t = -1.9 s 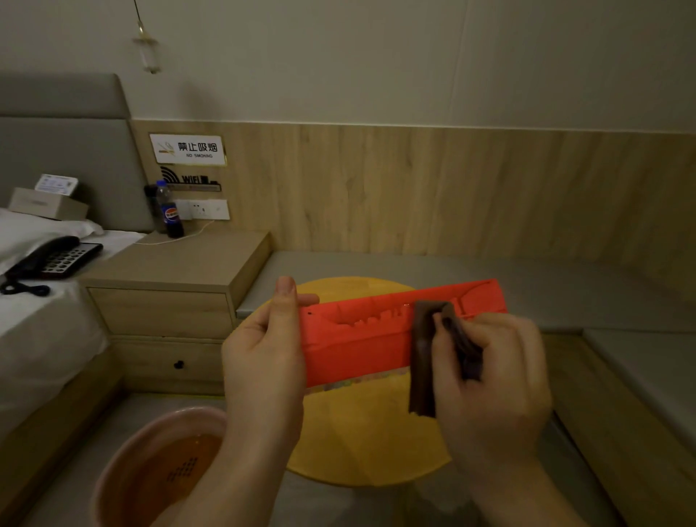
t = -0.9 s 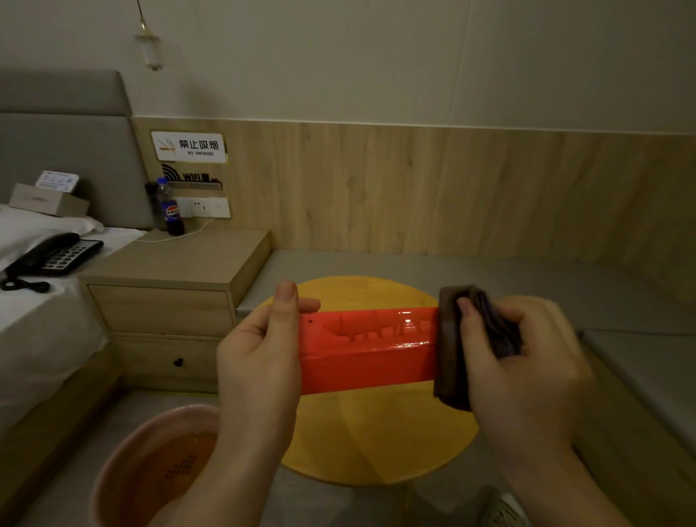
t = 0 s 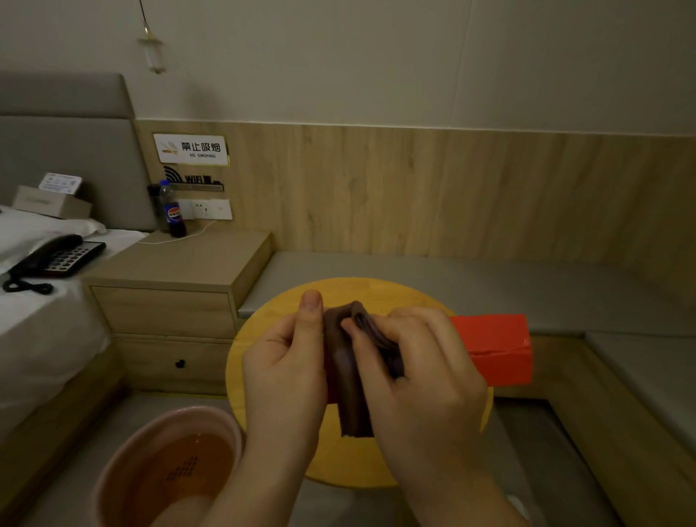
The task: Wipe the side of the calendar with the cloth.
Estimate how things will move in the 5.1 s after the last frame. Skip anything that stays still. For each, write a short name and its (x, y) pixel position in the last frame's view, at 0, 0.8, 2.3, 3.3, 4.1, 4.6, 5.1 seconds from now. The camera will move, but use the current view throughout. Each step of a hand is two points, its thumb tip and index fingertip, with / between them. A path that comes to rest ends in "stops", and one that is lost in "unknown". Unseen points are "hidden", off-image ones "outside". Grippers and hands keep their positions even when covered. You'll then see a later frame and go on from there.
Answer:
red desk calendar: (484, 348) (407, 347) (391, 346) (456, 343) (356, 360) (398, 354) (404, 311)
dark purple-brown cloth: (352, 364) (513, 343) (485, 346) (359, 370) (387, 367) (542, 351) (536, 361)
left hand: (305, 292)/(344, 325) (276, 287)/(316, 305) (274, 288)/(303, 303) (294, 295)/(319, 312) (282, 298)/(309, 313) (280, 300)/(303, 315) (316, 349)/(307, 295)
right hand: (361, 323)/(370, 332) (526, 304)/(539, 322) (500, 314)/(515, 327) (362, 337)/(372, 343) (395, 334)/(405, 334) (531, 291)/(520, 311) (498, 313)/(483, 332)

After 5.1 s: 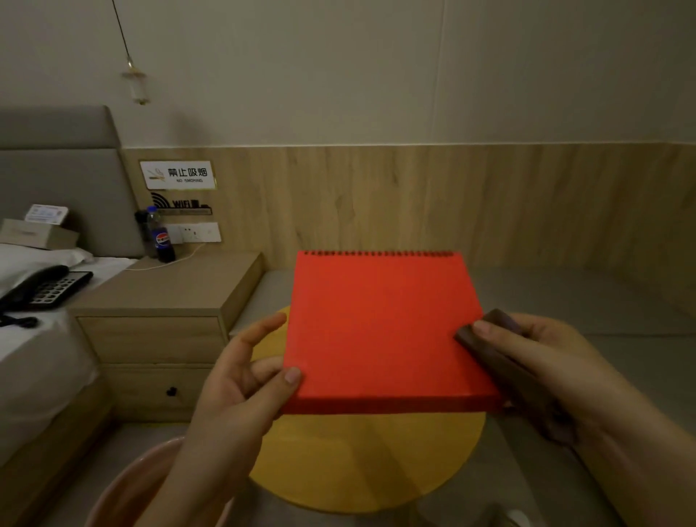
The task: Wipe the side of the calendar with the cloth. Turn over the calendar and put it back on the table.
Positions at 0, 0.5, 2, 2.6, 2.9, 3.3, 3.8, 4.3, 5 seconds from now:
red desk calendar: (383, 331) (372, 341) (358, 315) (375, 318) (388, 315) (414, 293) (421, 284) (390, 270) (407, 270)
dark purple-brown cloth: (513, 375) (498, 417) (411, 435) (468, 294) (488, 306) (537, 280) (536, 271) (528, 316) (520, 326)
left hand: (296, 375)/(286, 321) (270, 282)/(296, 281) (329, 256)/(322, 274) (385, 246)/(386, 246) (332, 239)/(312, 225) (331, 249)/(322, 267) (333, 241)/(339, 254) (294, 246)/(317, 250) (332, 248)/(346, 239)
right hand: (473, 329)/(463, 347) (469, 360)/(455, 351) (389, 383)/(396, 375) (396, 249)/(411, 249) (441, 247)/(440, 253) (495, 215)/(489, 225) (503, 201)/(498, 217) (500, 241)/(499, 252) (479, 273)/(475, 278)

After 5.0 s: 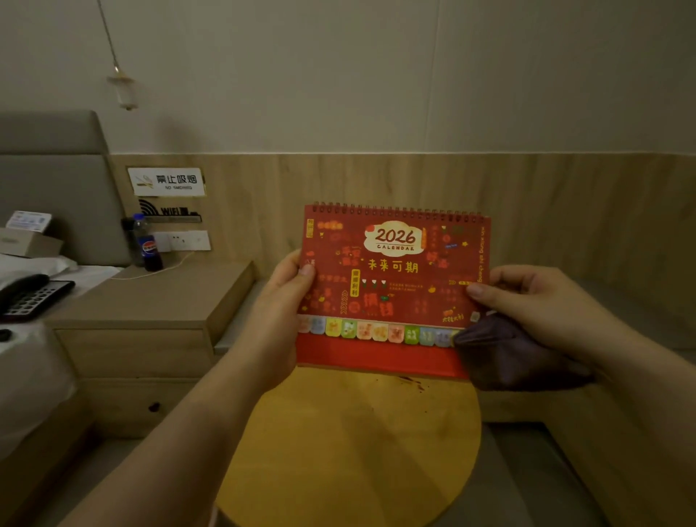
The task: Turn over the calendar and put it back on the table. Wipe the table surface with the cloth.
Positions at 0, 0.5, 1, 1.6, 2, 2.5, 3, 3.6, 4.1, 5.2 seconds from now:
red desk calendar: (389, 291) (415, 284) (401, 315) stops
dark purple-brown cloth: (515, 354) (491, 310) (458, 342) (455, 342) (469, 346) (414, 371) (410, 386) (413, 399) (415, 382) (338, 362)
left hand: (310, 264)/(326, 253) (365, 271)/(374, 265) (360, 307)/(367, 300) (359, 306)/(368, 300) (343, 315)/(344, 306) (409, 353)/(411, 349) (391, 381)/(386, 374) (382, 385)/(388, 374) (395, 378)/(396, 367) (305, 404)/(289, 370)
right hand: (471, 293)/(467, 298) (466, 270)/(468, 278) (443, 307)/(442, 310) (440, 307)/(442, 313) (461, 306)/(458, 315) (402, 345)/(404, 340) (404, 373)/(405, 376) (419, 378)/(419, 374) (429, 375)/(431, 348) (317, 374)/(324, 356)

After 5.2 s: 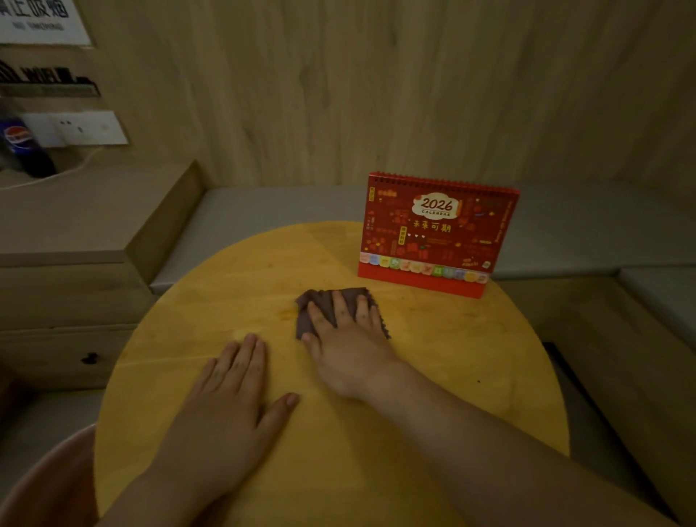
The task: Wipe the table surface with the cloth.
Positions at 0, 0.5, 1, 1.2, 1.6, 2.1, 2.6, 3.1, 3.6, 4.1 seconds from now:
dark purple-brown cloth: (337, 310) (490, 339) (343, 324) (289, 310) (287, 379) (308, 411) (239, 453) (191, 459) (201, 391) (191, 358)
left hand: (292, 391)/(260, 330) (289, 392)/(260, 332) (229, 456)/(197, 369) (231, 454)/(198, 369) (234, 449)/(195, 370) (299, 372)/(300, 345) (208, 490)/(219, 412) (159, 475)/(178, 391) (168, 369)/(183, 347) (164, 344)/(159, 329)
right hand: (306, 331)/(313, 300) (463, 361)/(462, 327) (301, 338)/(311, 307) (242, 333)/(259, 300) (232, 427)/(249, 364) (317, 468)/(317, 483) (278, 452)/(304, 438) (219, 476)/(210, 468) (216, 352)/(220, 358) (214, 340)/(227, 327)

